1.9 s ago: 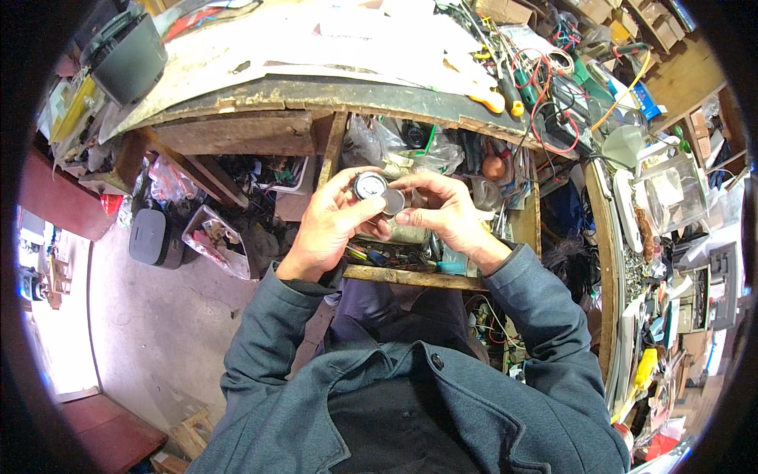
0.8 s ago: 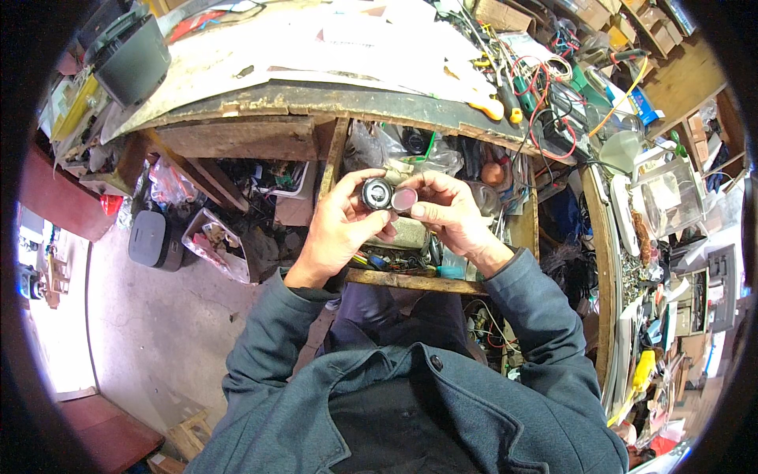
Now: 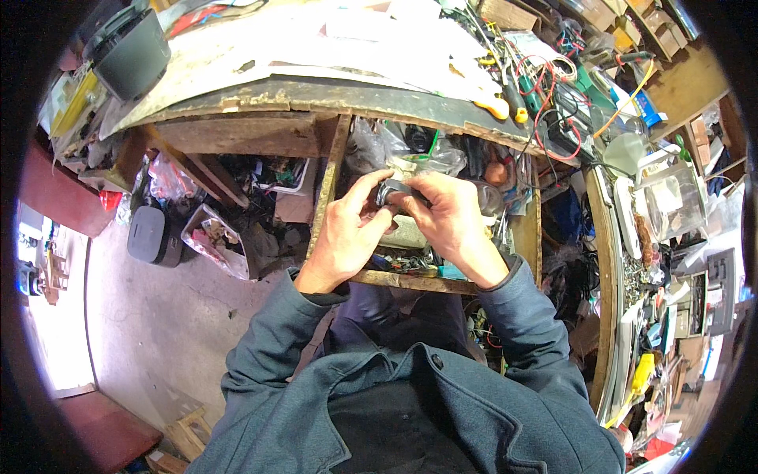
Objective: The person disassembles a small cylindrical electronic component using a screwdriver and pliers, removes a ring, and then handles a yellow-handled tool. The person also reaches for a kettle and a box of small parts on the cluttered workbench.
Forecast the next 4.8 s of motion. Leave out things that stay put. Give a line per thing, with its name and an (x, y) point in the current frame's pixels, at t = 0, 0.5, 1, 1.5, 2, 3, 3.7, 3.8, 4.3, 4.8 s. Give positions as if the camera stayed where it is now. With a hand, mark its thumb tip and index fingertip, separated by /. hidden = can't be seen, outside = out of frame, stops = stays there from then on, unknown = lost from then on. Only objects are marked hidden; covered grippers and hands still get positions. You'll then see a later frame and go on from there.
black wristwatch: (390, 193) (390, 193) (391, 199) (386, 198) (389, 198) (387, 209) (381, 199) (383, 200) (379, 199) (385, 197)
left hand: (391, 212)/(392, 177) (393, 207)/(401, 177) (387, 205)/(397, 186) (387, 204)/(388, 184) (387, 210)/(386, 191) (374, 207)/(377, 195) (375, 200)/(374, 180) (377, 201)/(376, 181) (375, 205)/(377, 183) (382, 207)/(374, 179)
right hand: (394, 202)/(404, 188) (397, 201)/(394, 192) (399, 202)/(396, 195) (396, 204)/(393, 192) (399, 206)/(402, 194) (397, 217)/(399, 204) (389, 201)/(395, 210) (388, 207)/(396, 215) (387, 215)/(390, 215) (396, 210)/(405, 195)

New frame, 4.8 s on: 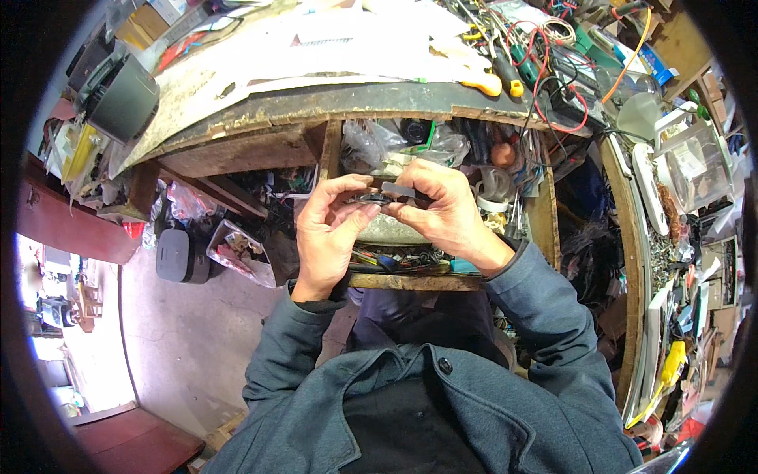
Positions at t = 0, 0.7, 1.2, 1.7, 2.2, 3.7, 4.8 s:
black wristwatch: (377, 199) (374, 204) (375, 203) (376, 193) (374, 196) (361, 202) (361, 212)
yellow-handled pry tool: (482, 83) (482, 83) (482, 83) (482, 83) (482, 83) (475, 78) (394, 221)
left hand: (375, 209)/(362, 182) (376, 215)/(364, 197) (376, 216)/(362, 197) (368, 208)/(354, 192) (368, 208)/(357, 191) (377, 209)/(374, 193) (376, 220)/(373, 201)
right hand: (390, 210)/(398, 194) (385, 207)/(391, 196) (386, 207)/(387, 201) (384, 207)/(390, 189) (384, 210)/(391, 188) (479, 83)/(481, 74) (391, 229)/(382, 218)

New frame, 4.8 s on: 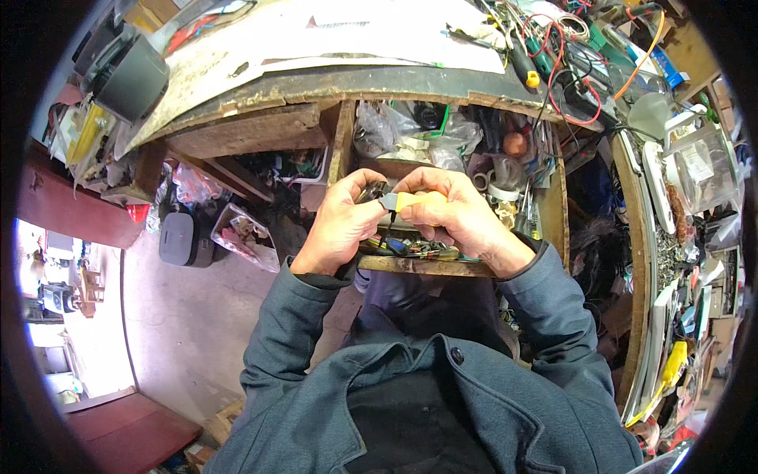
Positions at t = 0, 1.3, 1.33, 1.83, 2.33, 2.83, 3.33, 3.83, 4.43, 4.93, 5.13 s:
black wristwatch: (374, 193) (371, 192) (371, 192) (372, 195) (374, 196) (373, 197) (370, 197) (378, 200) (382, 196) (394, 184) (396, 179)
yellow-handled pry tool: (410, 201) (412, 201) (412, 201) (411, 203) (412, 202) (413, 202) (413, 205) (416, 209) (419, 213) (438, 191) (444, 179)
left hand: (390, 202)/(386, 183) (384, 207)/(380, 179) (383, 206)/(379, 179) (393, 203)/(378, 181) (394, 203)/(379, 189) (390, 205)/(384, 197) (383, 207)/(375, 186) (375, 204)/(373, 185) (380, 201)/(376, 183) (402, 192)/(394, 175) (408, 189)/(391, 170)
right hand: (406, 211)/(396, 199) (405, 202)/(399, 196) (405, 203)/(399, 196) (406, 205)/(400, 201) (407, 203)/(402, 201) (409, 202)/(401, 199) (405, 205)/(399, 201) (408, 207)/(401, 206) (408, 208)/(409, 218) (422, 191)/(425, 184) (427, 181)/(432, 172)

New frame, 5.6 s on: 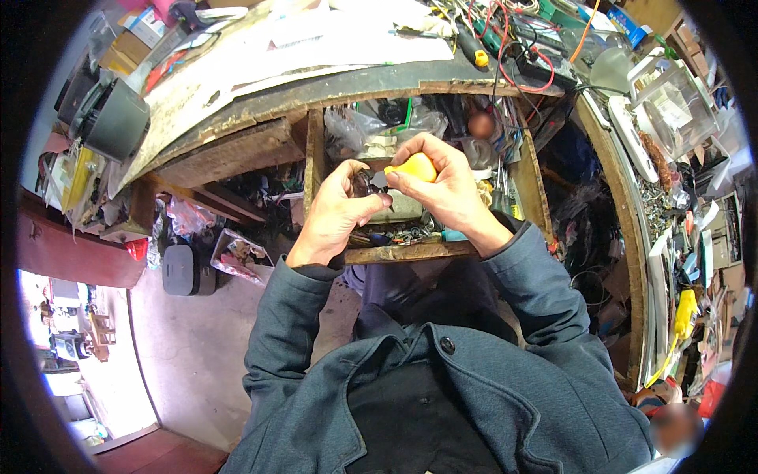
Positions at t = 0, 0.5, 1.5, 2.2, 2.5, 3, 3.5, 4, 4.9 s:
black wristwatch: (361, 185) (364, 187) (365, 191) (364, 193) (362, 192) (363, 207) (364, 193) stops
yellow-handled pry tool: (412, 169) (412, 178) (415, 173) (415, 172) (417, 175) (408, 176) (388, 161) (383, 149) (383, 153)
left hand: (387, 201)/(376, 174) (387, 205)/(376, 174) (394, 205)/(382, 178) (397, 206)/(386, 179) (383, 185)/(385, 189) (378, 183)/(383, 189) (360, 172)/(365, 177) stops
right hand: (389, 177)/(397, 164) (389, 181)/(398, 170) (390, 181)/(400, 170) (391, 180)/(401, 172) (392, 183)/(400, 175) (387, 182)/(396, 172) (413, 138)/(413, 143) (449, 26)/(456, 28) (460, 149)/(468, 140)

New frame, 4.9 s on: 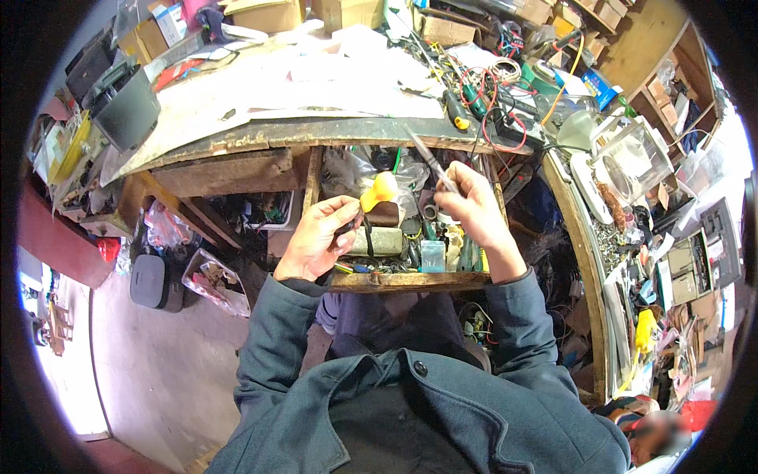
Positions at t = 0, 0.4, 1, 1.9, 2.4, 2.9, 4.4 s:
black wristwatch: (358, 222) (360, 229) (361, 235) (361, 241) (348, 243) (355, 248) hidden
yellow-handled pry tool: (378, 192) (382, 201) (384, 205) (387, 214) (389, 224) (389, 227) (426, 199)
metal long-nose pliers: (435, 167) (438, 199) (555, 176) (432, 185) (425, 196) (424, 198) (455, 184)
left hand: (354, 204)/(360, 207) (356, 210)/(361, 216) (356, 214)/(362, 219) (359, 220)/(365, 224) (348, 214)/(363, 226) (365, 231)/(368, 236) (362, 88)/(358, 77)
right hand: (442, 195)/(449, 188) (446, 212)/(444, 200) (485, 185)/(499, 180) (411, 207)/(407, 196) (402, 215)/(400, 209) (401, 225)/(398, 214) (430, 203)/(430, 203)

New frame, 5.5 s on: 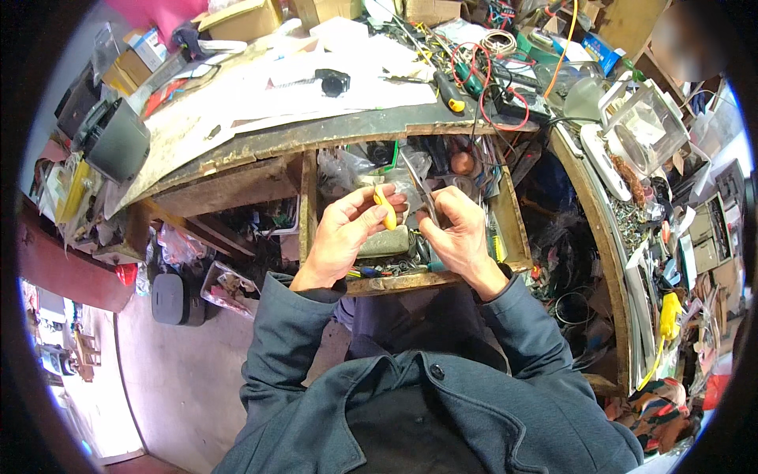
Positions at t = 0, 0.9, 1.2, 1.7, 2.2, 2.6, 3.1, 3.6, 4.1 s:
yellow-handled pry tool: (385, 209) (368, 211) (375, 225) (377, 225) (372, 216) (372, 219) (379, 214) (381, 214) (350, 211)
metal long-nose pliers: (423, 193) (408, 217) (410, 231) (415, 230) (408, 220) (410, 221) (410, 217) (413, 217) (408, 185)
left hand: (383, 206)/(392, 187) (385, 217)/(382, 203) (397, 231)/(395, 235) (401, 235)/(396, 243) (396, 219)/(397, 213) (398, 224)/(399, 213) (387, 217)/(394, 217) (392, 221)/(394, 213) (342, 189)/(356, 207)
right hand: (424, 215)/(438, 214) (419, 237)/(427, 230) (427, 247)/(437, 242) (435, 247)/(431, 239) (422, 237)/(428, 231) (425, 236)/(433, 230) (424, 235)/(431, 229) (426, 235)/(432, 228) (408, 218)/(409, 208)

